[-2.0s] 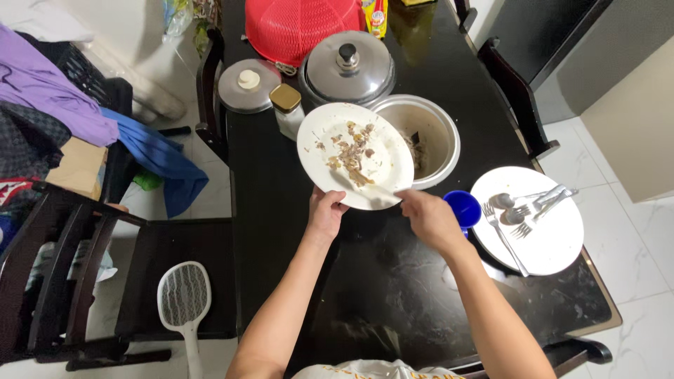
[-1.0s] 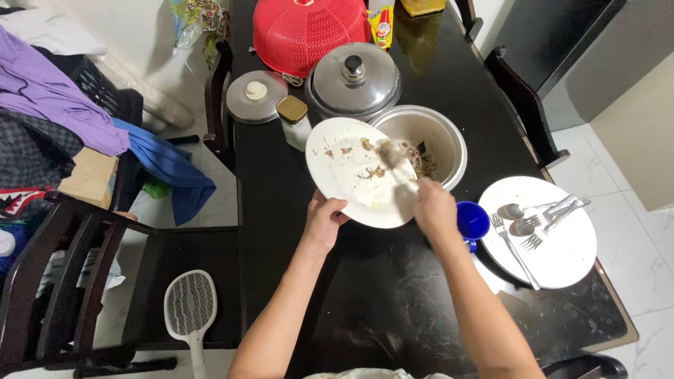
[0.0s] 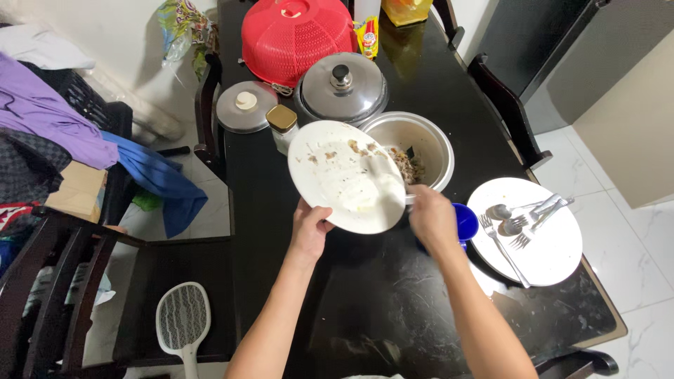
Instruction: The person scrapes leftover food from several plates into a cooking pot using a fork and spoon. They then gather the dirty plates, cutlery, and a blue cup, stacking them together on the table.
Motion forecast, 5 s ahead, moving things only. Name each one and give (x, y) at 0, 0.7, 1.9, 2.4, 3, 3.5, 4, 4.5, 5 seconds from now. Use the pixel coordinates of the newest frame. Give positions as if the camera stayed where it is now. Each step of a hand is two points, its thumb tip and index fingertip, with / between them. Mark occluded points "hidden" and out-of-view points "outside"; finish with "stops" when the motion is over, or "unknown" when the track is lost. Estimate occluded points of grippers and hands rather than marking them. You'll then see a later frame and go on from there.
metal spoon: (390, 187) (341, 173) (344, 157) (371, 160) (382, 174) (388, 181) (362, 177) (368, 178) (349, 186)
left hand: (328, 209)/(324, 183) (332, 213)/(332, 188) (328, 216)/(329, 191) (323, 214)/(325, 191) (316, 211)/(317, 189) (312, 209)/(314, 187) (312, 209)/(315, 187) (311, 212)/(311, 189) (315, 211)/(318, 190)
right hand: (415, 201)/(408, 188) (372, 199)/(364, 184) (367, 179)/(362, 167) (393, 179)/(387, 171) (403, 191)/(397, 182) (409, 191)/(403, 182) (395, 197)/(387, 184) (401, 194)/(393, 184) (383, 207)/(372, 195)

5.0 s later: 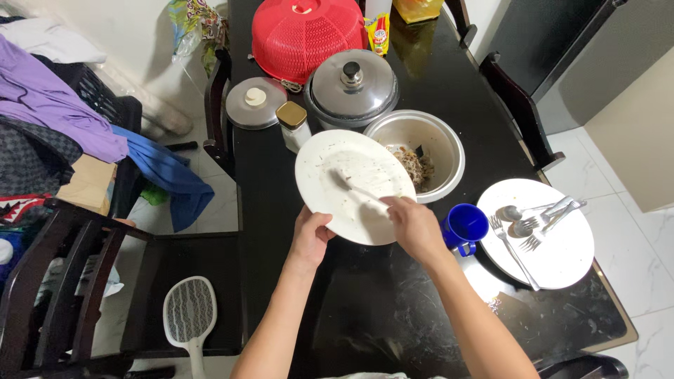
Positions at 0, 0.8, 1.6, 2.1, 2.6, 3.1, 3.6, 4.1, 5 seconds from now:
white dinner plate: (355, 187) (360, 194) (366, 196) (359, 196) (359, 197) (355, 199) (339, 217) (336, 267) (402, 290)
metal spoon: (363, 191) (376, 169) (344, 191) (356, 180) (352, 197) (392, 187) (427, 195) (440, 188) (461, 208)
left hand: (327, 215)/(331, 193) (331, 221)/(335, 199) (334, 223)/(337, 197) (328, 223)/(334, 198) (327, 224)/(331, 199) (324, 225)/(327, 200) (309, 257)/(310, 229) (305, 309)/(311, 284) (364, 317)/(373, 300)
right hand: (396, 215)/(386, 202) (394, 192)/(386, 179) (376, 215)/(367, 202) (386, 200)/(380, 189) (389, 214)/(381, 202) (418, 207)/(411, 196) (441, 219)/(440, 211) (445, 215)/(443, 208) (472, 246)/(469, 239)

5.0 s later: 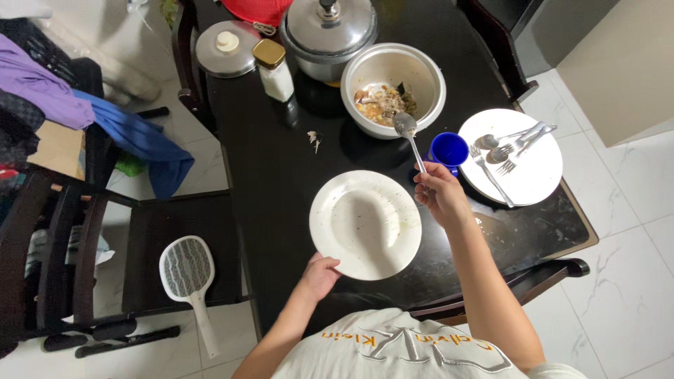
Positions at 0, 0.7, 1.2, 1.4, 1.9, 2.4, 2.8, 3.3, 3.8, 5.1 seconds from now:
white dinner plate: (365, 224) (338, 236) stops
metal spoon: (413, 145) (368, 167) (341, 142) (336, 143) (347, 141) (348, 142) (341, 142) (336, 137) (482, 164) (482, 164)
metal fork: (491, 176) (491, 176) (450, 179) (461, 177) (381, 128) (387, 125) (368, 142) (378, 134) (505, 163) (466, 156)
left hand: (336, 260)/(342, 244) (375, 184)/(383, 185) (344, 146)/(356, 152) (339, 148)/(349, 149) (345, 146)/(354, 148) (342, 150)/(341, 151) (333, 155)/(331, 153) (331, 151)/(331, 148) (460, 227)/(459, 196) (248, 189)/(240, 175)
right hand: (423, 173)/(419, 167) (383, 191)/(380, 185) (463, 195)/(467, 195) (473, 189)/(474, 189) (389, 138)/(392, 137) (394, 135)/(398, 135) (382, 157)/(386, 155) (388, 154)/(391, 151) (478, 184)/(475, 186) (306, 160)/(301, 150)

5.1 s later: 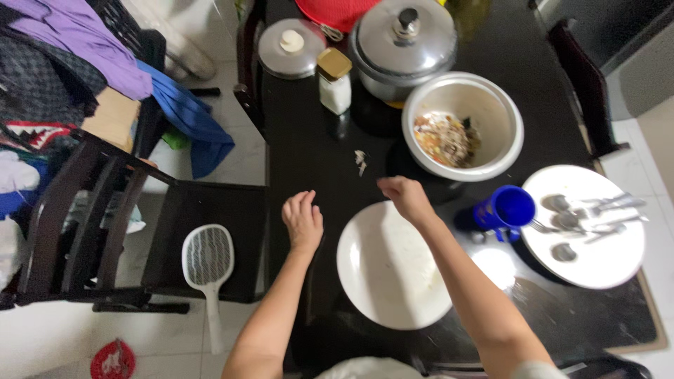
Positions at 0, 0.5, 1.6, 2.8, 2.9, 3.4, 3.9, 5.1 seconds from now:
white dinner plate: (398, 264) (398, 264) (398, 264) (381, 248) (382, 251) (482, 284) (550, 309) (551, 288)
metal fork: (574, 232) (574, 232) (574, 232) (574, 232) (574, 232) (574, 232) (582, 223) (628, 218)
bunch of metal spoons and forks: (592, 214) (592, 214) (592, 214) (592, 214) (592, 214) (608, 202) (613, 214) outside
small bone scrap: (360, 161) (359, 174) (473, 135) hidden hidden hidden hidden hidden
left hand: (316, 208)/(312, 193) (325, 211)/(320, 194) (331, 208)/(327, 192) (341, 244)/(333, 235) (341, 248)/(334, 241) (439, 292)/(425, 279) (512, 304)/(497, 293) (518, 306)/(499, 290)
right hand: (385, 192)/(382, 181) (361, 169)/(353, 162) (466, 138)/(467, 133) (587, 264)/(586, 240) (592, 253)/(587, 231) (592, 226)/(590, 208) (599, 235)/(590, 205) (639, 224)/(632, 217)

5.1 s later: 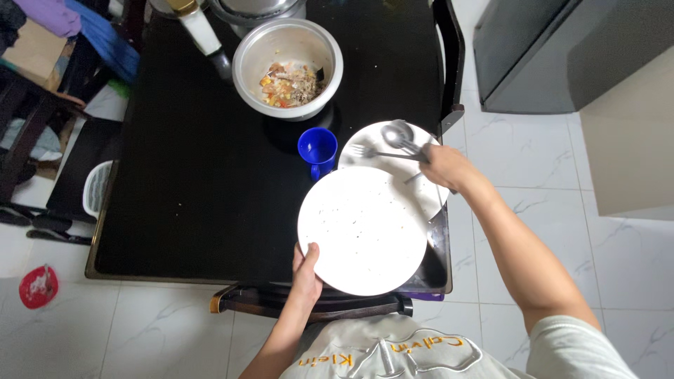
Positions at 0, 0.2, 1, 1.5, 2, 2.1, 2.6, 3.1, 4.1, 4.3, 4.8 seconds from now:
white dinner plate: (362, 231) (370, 227) (347, 229) (343, 233) (359, 210) (358, 208) (359, 206) (365, 209) (375, 181) (380, 172) (380, 172)
metal spoon: (412, 179) (408, 179) (391, 178) (381, 177) (383, 180) (373, 196) (380, 152) stops
metal fork: (388, 155) (372, 187) hidden hidden hidden hidden hidden hidden hidden hidden hidden
bunch of metal spoons and forks: (409, 145) (393, 179) (359, 185) (359, 185) (359, 185) (359, 185) (359, 185) (359, 185) (359, 185) (359, 185) (355, 152)
blue cup: (317, 148) (317, 148) (317, 148) (317, 148) (317, 148) (317, 148) (317, 148) (317, 148) (317, 148) (317, 148) (299, 148)
left hand: (315, 243)/(314, 232) (320, 239)/(320, 226) (295, 244)/(301, 234) (291, 248)/(298, 238) (312, 220)/(318, 212) (313, 219)/(319, 210) (311, 215)/(318, 209) (318, 219)/(322, 213) (335, 193)/(318, 195) (309, 181)/(291, 179) (292, 173)/(290, 170)
right hand: (424, 167)/(427, 162) (417, 194)/(418, 187) (393, 179)/(386, 175) (399, 188)/(395, 181) (400, 189)/(394, 182) (386, 205)/(382, 198) (417, 173)/(417, 172) (410, 153)/(409, 153) (371, 116)/(371, 109) (401, 160)/(411, 152) (368, 177)/(379, 161)

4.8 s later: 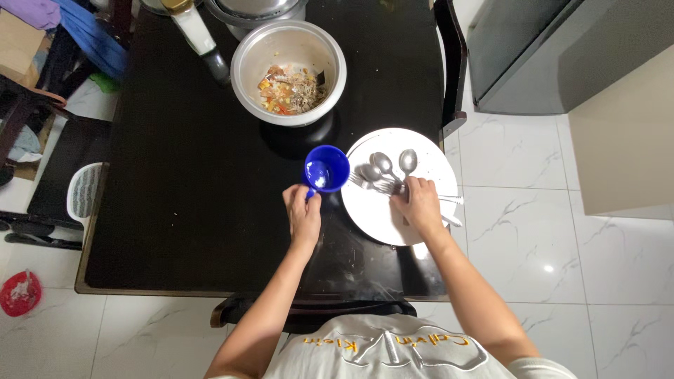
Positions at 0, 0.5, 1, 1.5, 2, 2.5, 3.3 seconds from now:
blue cup: (326, 169) (372, 199) (388, 203) (389, 198) (389, 191) (389, 196) (387, 198)
left hand: (318, 195)/(315, 191) (356, 223)/(360, 219) (367, 217)/(363, 217) (368, 210)/(366, 206) (364, 209)/(361, 201) (363, 207)/(361, 198) (346, 206)/(341, 197)
right hand: (394, 198)/(405, 181) (432, 208)/(435, 201) (464, 226)/(462, 215) (416, 195)/(415, 183) (438, 202)/(433, 189) (485, 212)/(477, 199) (446, 163)/(448, 158)

